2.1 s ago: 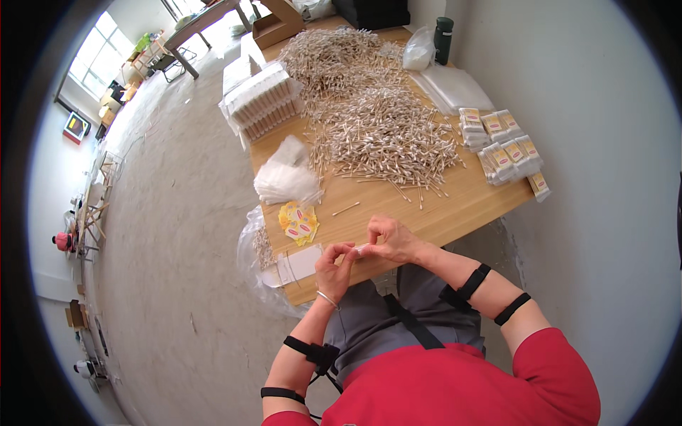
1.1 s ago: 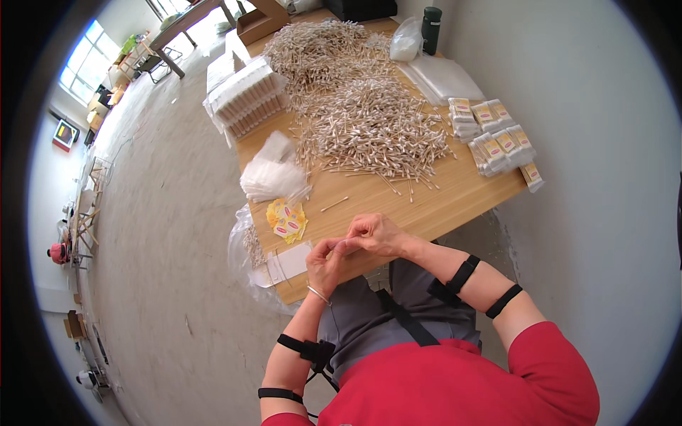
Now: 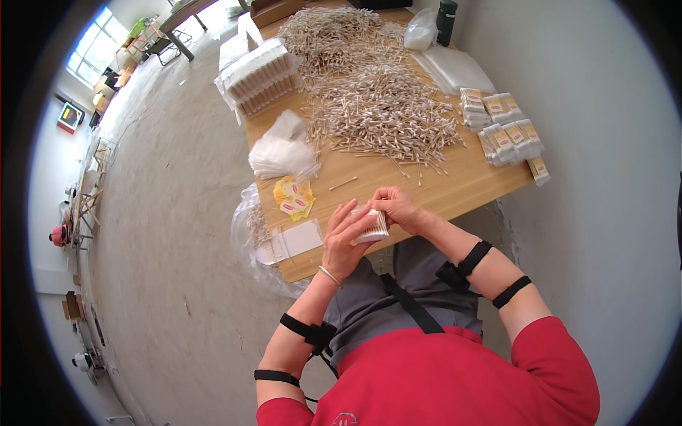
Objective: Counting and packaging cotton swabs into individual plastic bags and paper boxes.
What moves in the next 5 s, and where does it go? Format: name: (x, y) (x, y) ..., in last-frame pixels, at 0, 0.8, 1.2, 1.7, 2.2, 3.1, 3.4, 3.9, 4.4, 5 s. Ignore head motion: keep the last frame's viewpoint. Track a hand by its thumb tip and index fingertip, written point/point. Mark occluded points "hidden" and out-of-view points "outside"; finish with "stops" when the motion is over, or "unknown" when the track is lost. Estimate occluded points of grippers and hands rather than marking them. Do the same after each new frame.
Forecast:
filled cotton swab packet: (370, 226) (491, 174) (517, 173) (523, 177) stops
small clear plastic bag: hidden hidden hidden hidden hidden (308, 162) (312, 156) (312, 162) (315, 171) (301, 197)
left hand: (375, 237)/(373, 213) (356, 233)/(354, 215) (342, 232)/(344, 220) (339, 229)/(339, 215) stops
right hand: (368, 201)/(373, 206) (498, 187)/(495, 188) (518, 183)/(516, 187) (424, 165)/(421, 158) (324, 181)/(319, 173) (332, 177)/(328, 174) (331, 164)/(330, 162) (332, 174)/(335, 171) (333, 181)/(334, 176) (315, 204)/(319, 203)

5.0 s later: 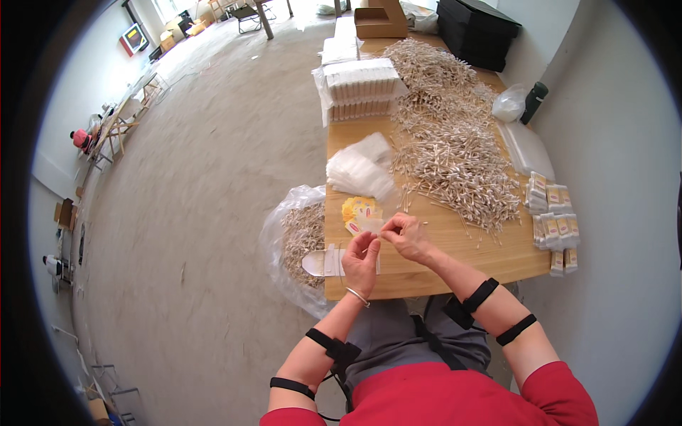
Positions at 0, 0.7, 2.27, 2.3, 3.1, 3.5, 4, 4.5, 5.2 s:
small clear plastic bag: (370, 222) (331, 239) (294, 247) (291, 248) (293, 264) (297, 263) (310, 262) stops
left hand: (375, 241)/(372, 235) (330, 248)/(333, 248) (301, 261)/(298, 265) (298, 261)/(296, 264) (304, 268)/(306, 271) (318, 268)/(313, 271) (336, 271)/(328, 272) (373, 264)/(371, 243) (410, 252)/(419, 243)
right hand: (382, 232)/(384, 233) (342, 252)/(346, 252) (309, 250)/(313, 247) (309, 248)/(313, 245) (311, 255)/(313, 252) (320, 249)/(318, 250) (327, 247)/(327, 246) (406, 176)/(401, 163) (410, 204)/(409, 195)

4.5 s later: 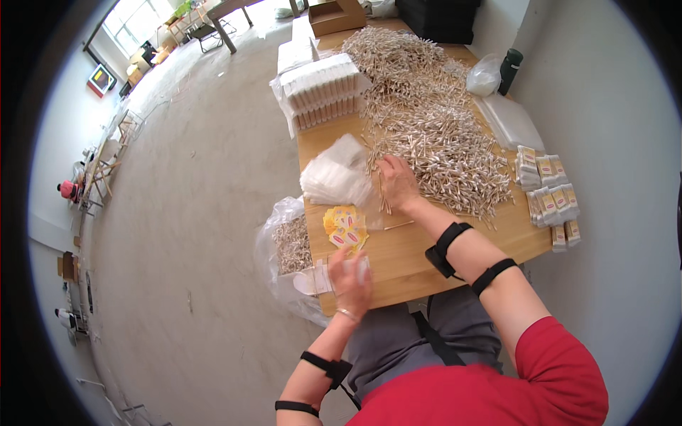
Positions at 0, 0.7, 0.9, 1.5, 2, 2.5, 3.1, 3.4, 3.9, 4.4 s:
small clear plastic bag: (372, 214) (372, 214) (372, 214) (365, 207) (363, 188) hidden hidden hidden hidden hidden
bunch of cotton swabs: hidden (410, 232) (410, 232) (410, 232) (410, 232) (420, 249) (411, 249) (405, 251) (413, 250) (412, 252)
left hand: (367, 272)/(360, 252) (403, 253)/(410, 242) (396, 248)/(402, 235) (377, 218)/(367, 207) (381, 213)/(372, 191) (401, 257)/(399, 253) (402, 257)/(402, 252) (404, 258)/(405, 254) (404, 255)/(403, 238) (403, 258)/(405, 243)
right hand: (386, 175)/(378, 161) (395, 203)/(393, 193) (409, 217)/(404, 207) (420, 223)/(417, 213) (425, 223)/(419, 214) (428, 219)/(423, 211) (419, 216)/(419, 208) (390, 231)/(394, 224) (417, 244)/(414, 236) (421, 250)/(417, 248)

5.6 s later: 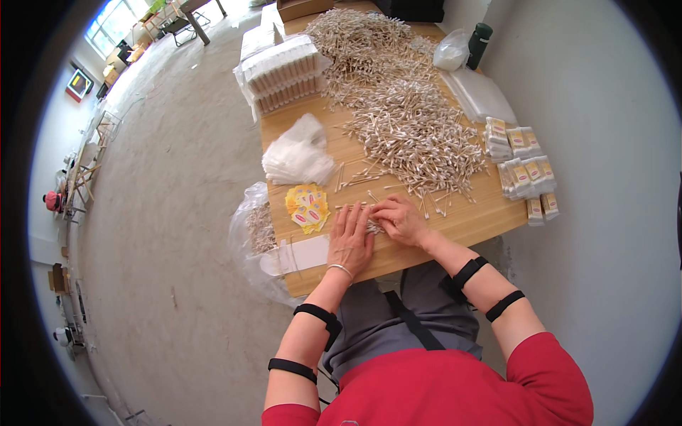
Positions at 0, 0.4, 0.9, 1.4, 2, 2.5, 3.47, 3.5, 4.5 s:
bunch of cotton swabs: (373, 224) (368, 228) (379, 230) (377, 229) (369, 220) (355, 229) (356, 227) (355, 227) (361, 228)
left hand: (369, 234)/(367, 212) (369, 238)/(366, 225) (372, 237)/(367, 220) (373, 239)/(375, 222) (381, 235)/(365, 201) (358, 237)/(345, 212) (339, 229)/(333, 212) (339, 230)/(333, 212) (338, 216)/(334, 201)
right hand: (381, 218)/(376, 214) (361, 214)/(357, 210) (400, 214)/(399, 203) (382, 204)/(382, 188) (382, 206)/(380, 194) (363, 241)/(359, 214) (356, 245)/(357, 205) (355, 243)/(356, 203) (374, 208)/(378, 189)

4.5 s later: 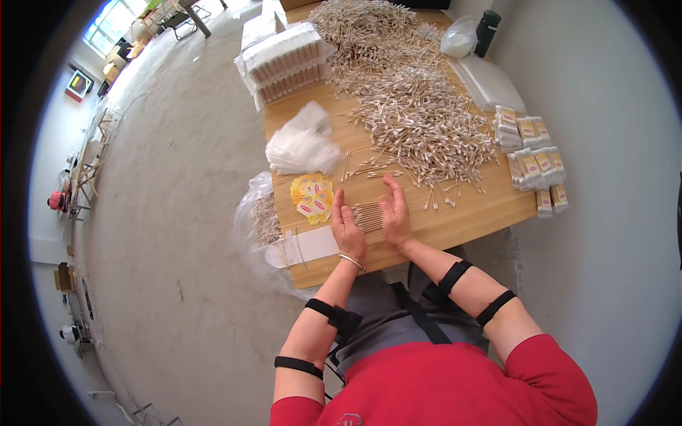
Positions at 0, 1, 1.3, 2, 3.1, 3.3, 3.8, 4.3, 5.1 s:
left hand: (344, 205)/(340, 190) (335, 205)/(336, 190) (336, 209)/(338, 194) (336, 210)/(339, 195) (342, 212)/(344, 197) (350, 225)/(347, 209) (380, 260)/(370, 233) (382, 260)/(367, 229) (382, 248)/(361, 222)
right hand: (380, 197)/(385, 177) (376, 196)/(373, 181) (381, 204)/(371, 200) (388, 197)/(385, 181) (365, 248)/(370, 206) stops

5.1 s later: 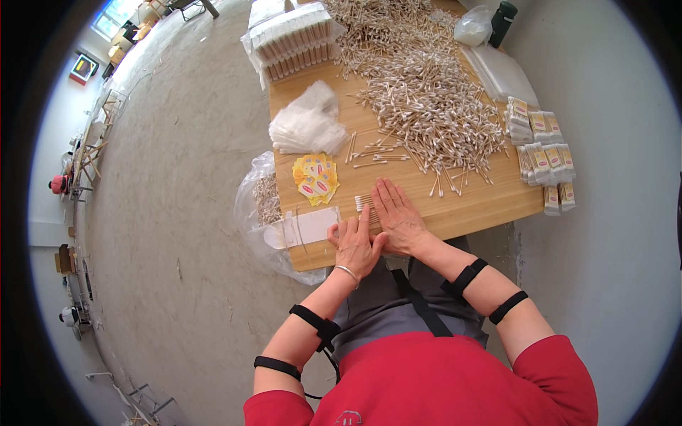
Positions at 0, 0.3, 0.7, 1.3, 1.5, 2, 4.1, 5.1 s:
small clear plastic bag: (270, 235) (270, 235) (270, 235) (270, 235) (270, 235) (270, 235) (277, 239) (287, 233)
bunch of cotton swabs: (369, 209) (369, 210) (369, 208) (369, 212) (367, 213) (326, 222) (284, 237) (295, 231)
left hand: (386, 234)/(366, 206) (385, 231)/(367, 204) (380, 227)/(365, 202) (370, 222)/(363, 200) (363, 215)/(353, 193) (305, 209)/(310, 193) (277, 225)/(280, 225) (279, 223)/(283, 225)
right hand: (369, 234)/(377, 188) (371, 233)/(377, 188) (374, 228)/(376, 187) (372, 236)/(376, 196) (369, 238)/(375, 196) (327, 241)/(337, 205) (288, 246)/(289, 209) (340, 175)/(347, 172)

